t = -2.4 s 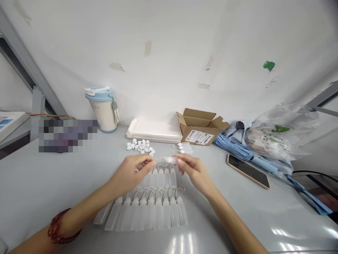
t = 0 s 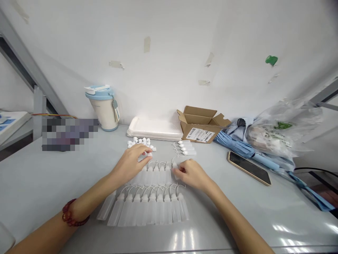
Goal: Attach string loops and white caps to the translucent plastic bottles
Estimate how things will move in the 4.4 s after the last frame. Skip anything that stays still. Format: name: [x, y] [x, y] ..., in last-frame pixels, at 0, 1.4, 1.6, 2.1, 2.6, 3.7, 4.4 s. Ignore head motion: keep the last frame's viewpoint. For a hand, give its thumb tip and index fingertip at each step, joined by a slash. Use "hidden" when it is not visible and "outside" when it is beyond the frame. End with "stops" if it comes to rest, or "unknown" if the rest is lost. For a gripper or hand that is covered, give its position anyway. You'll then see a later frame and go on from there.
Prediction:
translucent plastic bottle with string loop: [175, 171] [165, 165] stops
small white cap: [150, 155] [157, 164] stops
left hand: [151, 155]/[152, 154] [158, 165]/[160, 163] [158, 166]/[159, 164] [158, 163]/[159, 163] [161, 166]/[160, 169] [161, 161]/[155, 179] [160, 161]/[150, 180]
right hand: [176, 170]/[186, 178] [170, 169]/[165, 163] [170, 169]/[165, 162] [167, 169]/[162, 167] [168, 165]/[164, 170] [169, 171]/[164, 164] [169, 171]/[165, 162]

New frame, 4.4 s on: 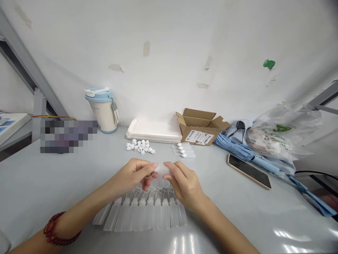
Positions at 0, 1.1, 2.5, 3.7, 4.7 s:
translucent plastic bottle with string loop: [163, 169] [170, 164] [189, 161] stops
small white cap: [156, 169] [164, 163] [184, 160] stops
left hand: [158, 164]/[148, 183] [154, 161]/[152, 165] [143, 154]/[147, 155] [146, 157]/[147, 158] [146, 154]/[147, 155]
right hand: [167, 174]/[164, 165] [172, 163]/[170, 167] [191, 163]/[187, 159] [193, 161]/[186, 159] [170, 175]/[176, 183]

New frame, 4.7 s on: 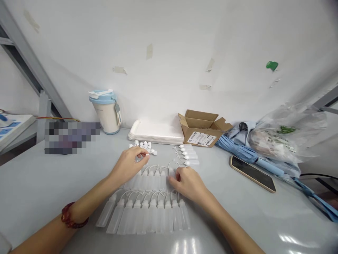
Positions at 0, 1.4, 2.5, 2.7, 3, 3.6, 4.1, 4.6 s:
translucent plastic bottle with string loop: [172, 177] [167, 169] [168, 171] [168, 172] [170, 172] [167, 173] [168, 174] [171, 175]
small white cap: [147, 155] [160, 166] [160, 169] [160, 169] [161, 170] stops
left hand: [148, 156]/[149, 157] [161, 165]/[161, 168] [161, 168]/[161, 168] [162, 167]/[161, 172] [162, 171]/[162, 170] [164, 171]/[160, 186] [162, 174]/[152, 186] [163, 172]/[154, 190]
right hand: [173, 177]/[179, 185] [172, 171]/[168, 167] [171, 173]/[169, 169] [174, 173]/[170, 171] [172, 173]/[170, 172] [176, 173]/[171, 175] stops

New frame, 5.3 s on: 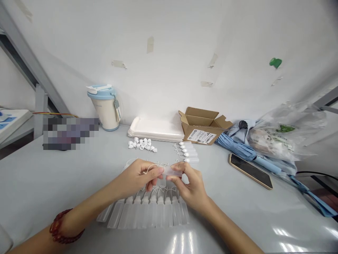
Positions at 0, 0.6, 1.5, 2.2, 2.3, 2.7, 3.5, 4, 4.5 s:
translucent plastic bottle with string loop: [171, 171] [171, 171] [170, 169] [170, 169] [170, 170] [167, 171] [170, 164] [192, 145] [190, 144]
small white cap: [162, 170] [161, 171] [161, 170] [162, 169] [162, 169] [159, 170] [163, 162] [186, 143] [185, 144]
left hand: [163, 169]/[157, 184] [163, 164]/[156, 183] [164, 167]/[156, 184] [164, 168]/[160, 182] [165, 166]/[158, 184] [162, 167]/[156, 183] [155, 159]/[152, 168] [130, 148]/[134, 148] [132, 149]/[137, 148]
right hand: [170, 175]/[173, 173] [169, 174]/[174, 173] [169, 172]/[169, 169] [172, 168]/[168, 171] [171, 170]/[167, 169] [169, 176]/[167, 169] [173, 165]/[170, 163] [196, 146]/[192, 142] [195, 146]/[191, 140]

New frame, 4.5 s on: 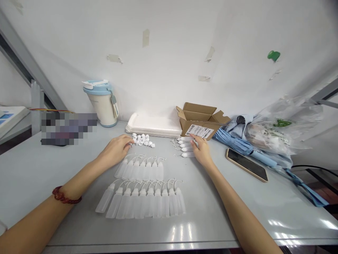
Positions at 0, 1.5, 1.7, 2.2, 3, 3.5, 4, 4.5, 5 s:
translucent plastic bottle with string loop: [160, 171] [160, 171] [163, 170] [167, 164] [160, 164] [161, 163] [163, 165] stops
small white cap: [133, 142] [130, 146] [131, 146] [143, 146] [156, 156] stops
left hand: [130, 144]/[135, 144] [131, 146]/[132, 147] [132, 146]/[132, 148] [144, 144]/[142, 145] [157, 154]/[159, 155] [157, 156]/[159, 158] [157, 156]/[158, 156] [156, 156]/[157, 149] [156, 159]/[158, 150]
right hand: [193, 141]/[188, 135] [165, 172]/[158, 176] [167, 170]/[159, 175] [167, 165]/[162, 166] [165, 174]/[157, 176] [168, 168]/[161, 174] [165, 163]/[163, 169] [166, 161]/[165, 160] [166, 162]/[166, 162]

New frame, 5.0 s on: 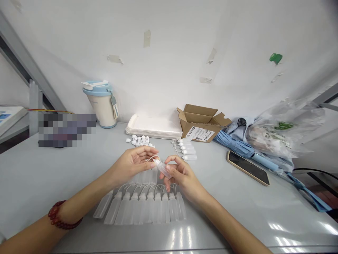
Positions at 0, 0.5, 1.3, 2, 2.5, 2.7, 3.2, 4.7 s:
left hand: [157, 162]/[158, 153] [158, 164]/[157, 170] [158, 163]/[154, 175] [159, 168]/[159, 174] [158, 164]/[156, 173] [158, 164]/[153, 178] [160, 164]/[156, 178] [160, 166]/[154, 181]

